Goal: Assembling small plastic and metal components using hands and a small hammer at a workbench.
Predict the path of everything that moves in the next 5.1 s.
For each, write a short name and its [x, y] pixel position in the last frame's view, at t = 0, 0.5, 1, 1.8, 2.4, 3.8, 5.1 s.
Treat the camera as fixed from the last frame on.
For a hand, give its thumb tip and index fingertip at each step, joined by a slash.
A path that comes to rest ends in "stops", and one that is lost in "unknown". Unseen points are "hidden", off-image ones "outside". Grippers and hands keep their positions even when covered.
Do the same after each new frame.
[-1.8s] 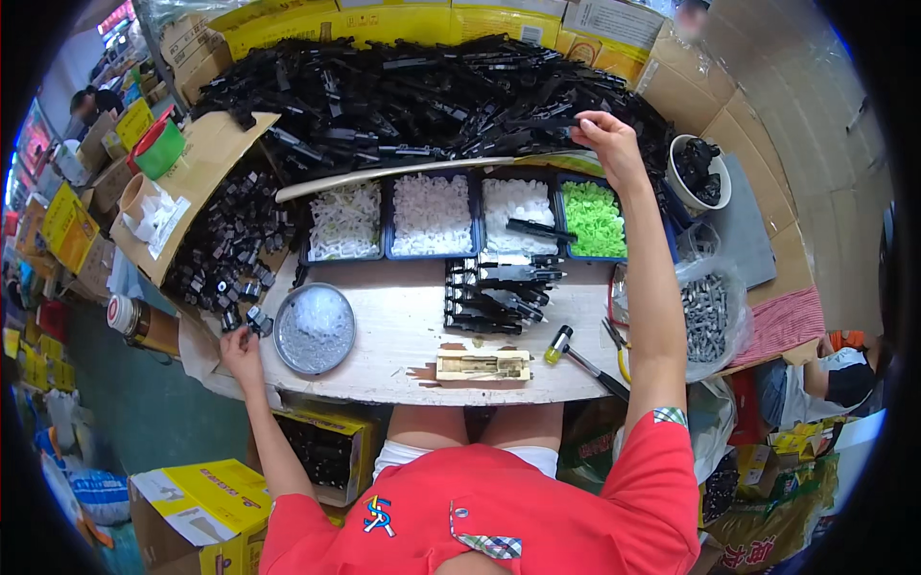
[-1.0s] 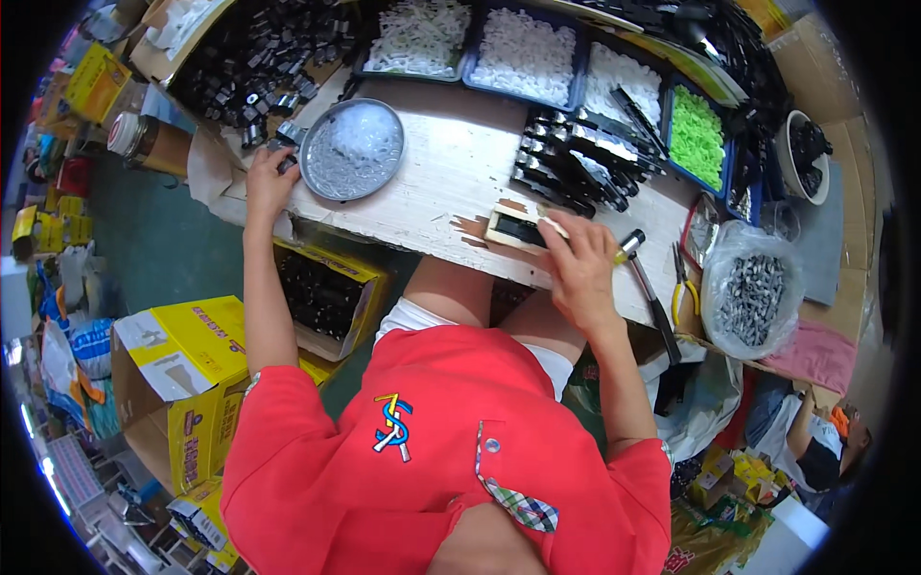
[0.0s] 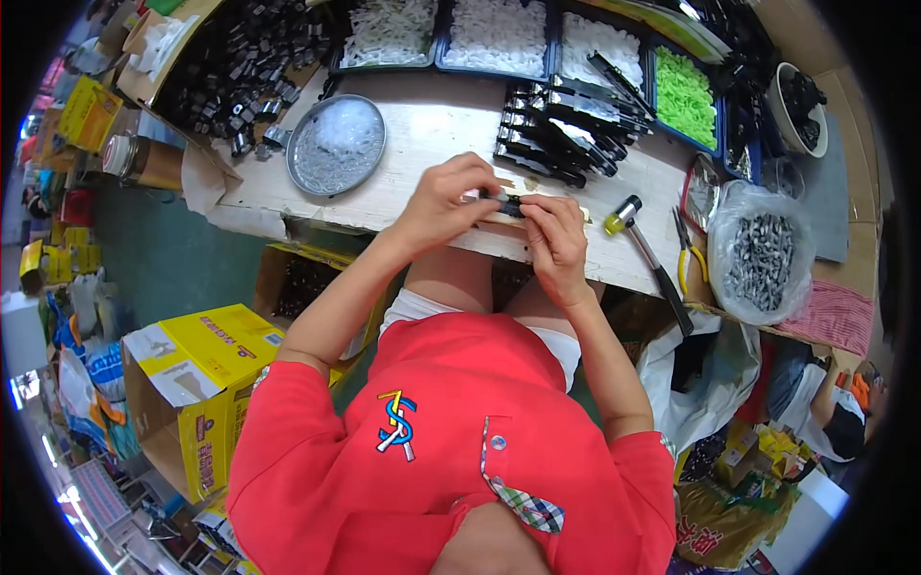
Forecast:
long black plastic housing: [515, 207] [520, 206] [546, 212] [546, 212] [546, 212] [519, 206] [557, 212]
small pinkish-white plastic piece: hidden hidden hidden [492, 16] [534, 185] [507, 199] [514, 208]
left hand: [493, 204]/[492, 193] [495, 203]/[493, 189] [496, 102]/[489, 93] [491, 25]/[498, 21] [530, 188]/[539, 170] [502, 197]/[507, 184] [569, 47]/[570, 45]
right hand: [529, 220]/[528, 208] [528, 218]/[527, 207] [685, 206]/[688, 195] [704, 200]/[702, 193] [593, 204]/[591, 194] [534, 212]/[533, 205] [594, 228]/[596, 220]

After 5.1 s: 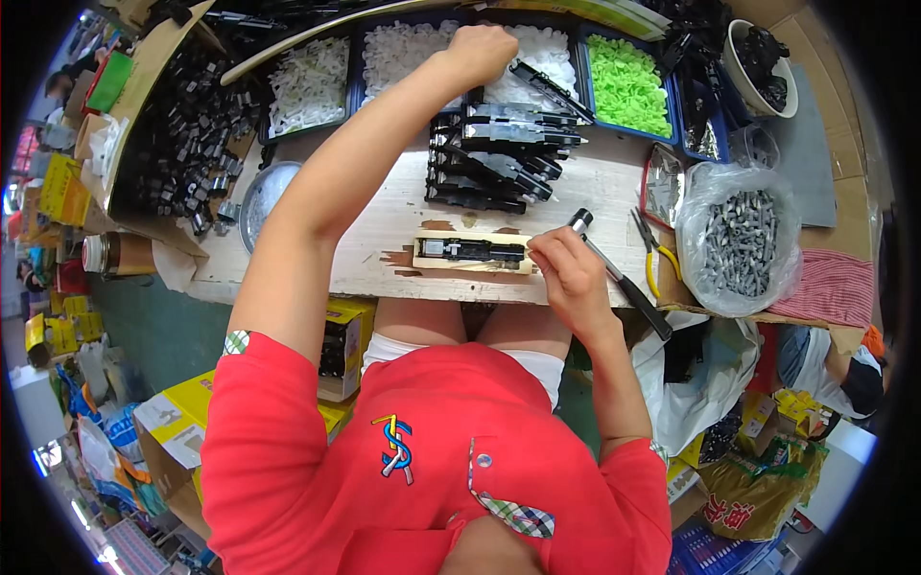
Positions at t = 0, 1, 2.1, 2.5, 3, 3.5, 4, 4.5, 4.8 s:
long black plastic housing: [482, 252] [482, 252] [465, 249] [460, 249] [474, 248] [499, 253] stops
small white plastic piece: [512, 63] [488, 216] [463, 246] [458, 245] [456, 247] [455, 248] [455, 248] [455, 248] hidden
left hand: [494, 60]/[496, 57] [482, 219]/[491, 204] [453, 242]/[459, 235] [448, 257]/[455, 230] [457, 257]/[465, 235] [589, 106]/[590, 98] [591, 94]/[596, 91] [571, 145]/[572, 136] [487, 240]/[501, 229]
right hand: [539, 255]/[538, 247] [526, 228]/[525, 216] [478, 250]/[477, 241] [486, 254]/[480, 247] [501, 254]/[490, 244] [650, 193]/[650, 187] [658, 189]/[652, 186] [663, 192]/[665, 181] [588, 207]/[585, 194]

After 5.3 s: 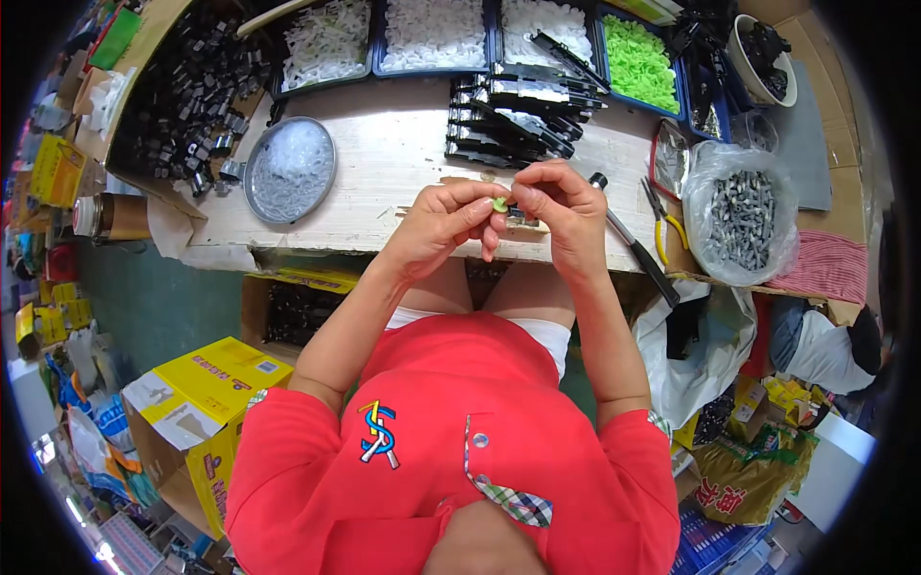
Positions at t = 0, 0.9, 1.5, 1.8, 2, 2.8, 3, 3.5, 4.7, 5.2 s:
long black plastic housing: hidden hidden [486, 204] [489, 204] [489, 203] [505, 207] [506, 205] [499, 207] [478, 209] [478, 209]
slim translucent white plastic piece: hidden hidden hidden hidden hidden hidden hidden hidden [298, 67] [302, 173]
left hand: [484, 202]/[506, 194] [469, 194]/[489, 190] [474, 202]/[474, 192] [484, 214]/[482, 208] [484, 214]/[483, 209] [489, 212]/[490, 200] [488, 211]/[492, 200] [481, 200]/[479, 192] [287, 72]/[294, 57] [300, 179]/[301, 172]
right hand: [519, 193]/[520, 181] [508, 203]/[498, 191] [512, 210]/[513, 206] [511, 213]/[514, 211] [513, 212]/[509, 203] [585, 200]/[584, 192] [674, 200]/[674, 194] [724, 242]/[728, 229] [743, 226]/[745, 224] [731, 212]/[731, 209]

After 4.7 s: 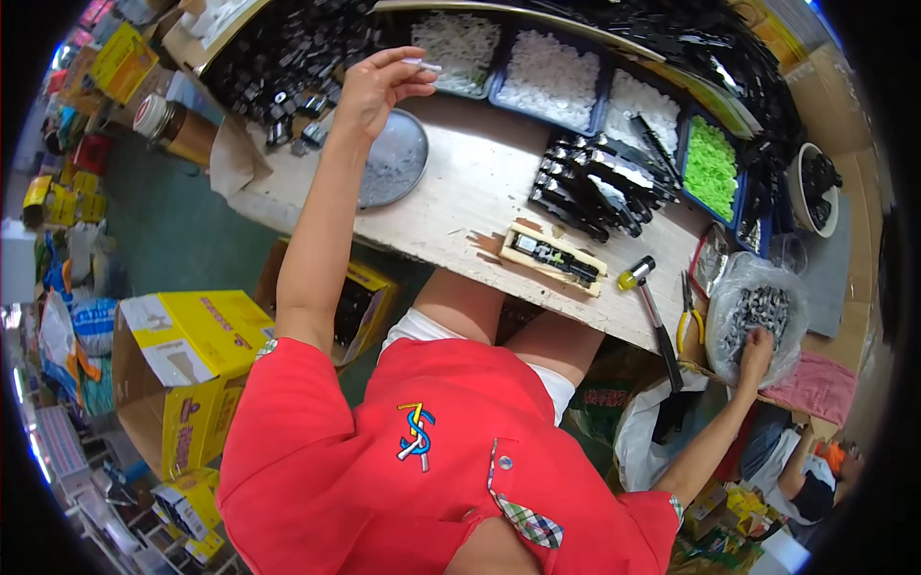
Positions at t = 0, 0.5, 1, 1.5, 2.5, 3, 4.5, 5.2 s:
slim translucent white plastic piece: [423, 65] [387, 165] [394, 166] [466, 197] [538, 246] [550, 249] hidden hidden
grey metal slider: hidden hidden [752, 308] [574, 251] [586, 261] [591, 265] [569, 267] [569, 274]
left hand: [412, 65]/[422, 54] [384, 169]/[386, 163] [388, 166]/[391, 160] [464, 191]/[468, 186] [540, 231]/[540, 230] [547, 261]/[554, 243] [543, 265]/[543, 264] [540, 269]/[541, 265]
right hand: [753, 336]/[756, 335] [747, 321]/[748, 318] [748, 314]/[756, 305] [574, 263]/[580, 253] [570, 270]/[567, 266] [596, 278]/[601, 268] [604, 290]/[595, 276] [752, 170]/[750, 163]

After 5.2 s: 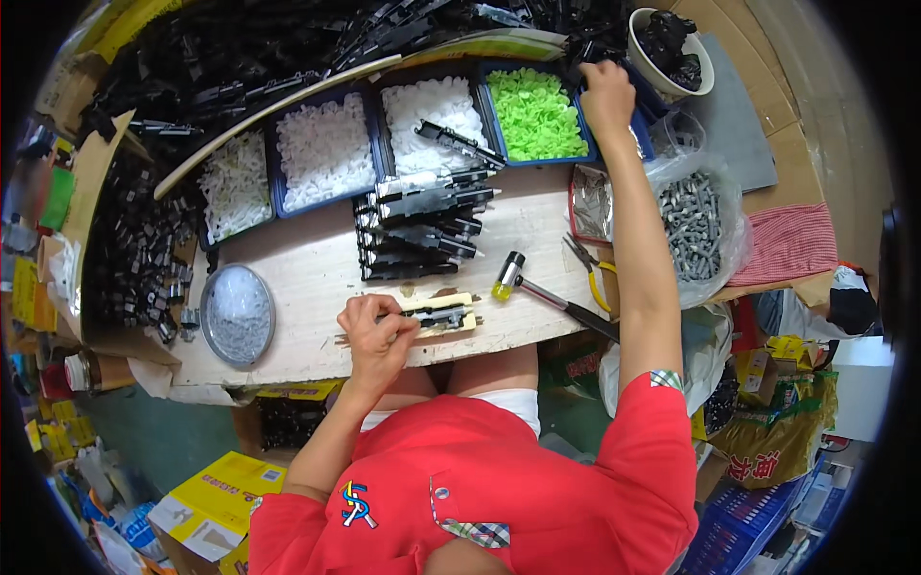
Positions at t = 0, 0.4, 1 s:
black plastic cover: [587, 66] [576, 70] [395, 318]
left hand: [414, 329]/[410, 328] [413, 330]/[409, 326] [384, 335]/[374, 304]
right hand: [589, 80]/[583, 75] [575, 84]/[577, 67] [415, 327]/[409, 302]

